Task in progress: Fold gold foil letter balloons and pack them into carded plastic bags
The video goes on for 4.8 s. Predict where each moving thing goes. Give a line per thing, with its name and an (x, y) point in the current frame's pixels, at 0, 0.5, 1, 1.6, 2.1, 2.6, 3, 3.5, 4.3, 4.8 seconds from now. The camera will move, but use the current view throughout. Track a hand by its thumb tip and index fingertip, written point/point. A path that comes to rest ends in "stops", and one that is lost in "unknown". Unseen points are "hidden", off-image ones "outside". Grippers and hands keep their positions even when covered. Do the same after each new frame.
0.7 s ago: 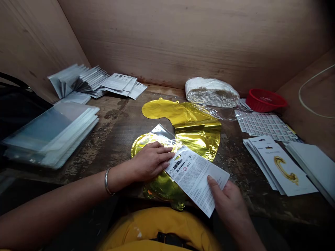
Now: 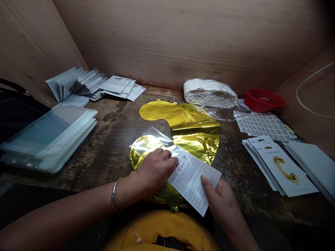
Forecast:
white printed backing card: (193, 178) (192, 177) (193, 178) (193, 178) (192, 177) (188, 177) (184, 177) (183, 180) stops
left hand: (175, 166)/(176, 162) (173, 165)/(174, 162) (175, 174)/(178, 162) (174, 174)/(176, 161) (174, 166)/(170, 159) (171, 175)/(177, 167) (170, 182)/(178, 168) (170, 182)/(177, 169) (173, 174)/(173, 159) (168, 167)/(172, 159)

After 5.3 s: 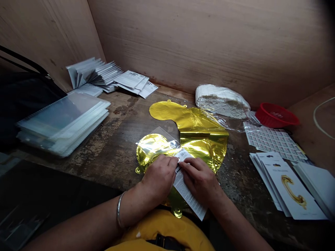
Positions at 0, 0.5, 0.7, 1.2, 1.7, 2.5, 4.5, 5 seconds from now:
white printed backing card: (187, 184) (190, 183) (197, 184) (197, 182) (200, 186) (201, 164) (194, 152) (196, 148)
clear plastic bag: (159, 144) (159, 144) (161, 144) (160, 144) (162, 144) (177, 134) (191, 142) (196, 143)
left hand: (174, 168)/(178, 164) (174, 168)/(179, 164) (174, 169)/(179, 164) (175, 170)/(180, 163) (175, 170)/(181, 165) (181, 156)/(181, 146) (203, 173)/(197, 165) (205, 170)/(205, 170)
right hand: (185, 170)/(178, 164) (200, 183)/(189, 172) (222, 240)/(213, 234) (229, 187)/(227, 178) (208, 188)/(203, 183) (209, 169)/(204, 166) (201, 165)/(193, 170) (202, 171)/(195, 177)

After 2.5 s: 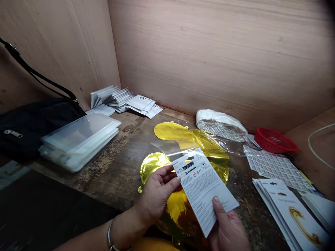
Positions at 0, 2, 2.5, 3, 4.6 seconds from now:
white printed backing card: (203, 188) (196, 175) (198, 171) (198, 173) (189, 169)
clear plastic bag: (181, 157) (193, 165) (198, 166) (198, 174) (189, 170)
left hand: (184, 179)/(184, 168) (205, 198)/(199, 189) (207, 194)/(207, 195) (198, 203)/(203, 199) (194, 205)/(199, 195)
right hand: (211, 194)/(206, 190) (203, 189)/(195, 194) (204, 195)/(197, 202) (212, 206)/(215, 197) (196, 198)/(187, 189)

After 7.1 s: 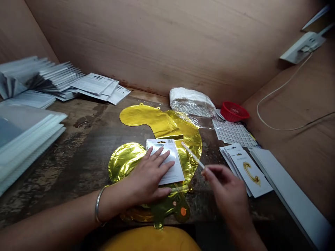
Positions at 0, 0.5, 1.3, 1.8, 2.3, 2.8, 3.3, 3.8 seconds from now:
thin white straw: (194, 156) (206, 195) (187, 179) hidden hidden hidden hidden hidden
left hand: (170, 191)/(175, 163) (184, 178)/(171, 169) (176, 170)/(176, 148) (173, 172)/(176, 151) (172, 173)/(178, 152) (141, 197)/(153, 188) stops
right hand: (205, 169)/(206, 168) (226, 216)/(223, 219) (190, 186)/(187, 183) (185, 175)/(186, 178) (181, 185)/(174, 178) (160, 191)/(158, 195) (157, 201)/(149, 201) (156, 192)/(150, 191)

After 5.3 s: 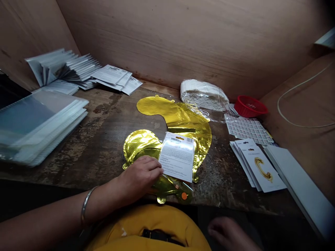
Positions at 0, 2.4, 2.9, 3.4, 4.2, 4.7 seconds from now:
white printed backing card: (177, 157) (112, 77) (108, 73) stops
clear plastic bag: (176, 163) (112, 77) (108, 73) stops
left hand: (161, 175)/(165, 174) (107, 70)/(104, 63) (133, 171)/(137, 160) (132, 171)/(136, 167) (130, 178)/(136, 173) (124, 185)/(132, 182)

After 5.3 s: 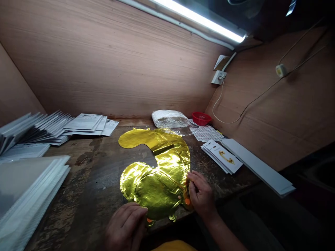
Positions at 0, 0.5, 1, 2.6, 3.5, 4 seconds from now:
gold foil letter C balloon: (171, 162) (171, 162) (171, 162) (171, 152) (162, 112) hidden
left hand: (140, 218)/(146, 211) (147, 187)/(149, 180) (149, 174)/(146, 177) (158, 152)/(167, 152) (167, 146)/(165, 145) (164, 147)/(162, 140)
right hand: (193, 181)/(186, 175) (186, 184)/(179, 178) (184, 184)/(179, 178) (188, 165)/(184, 145) (168, 102)/(170, 107) unknown

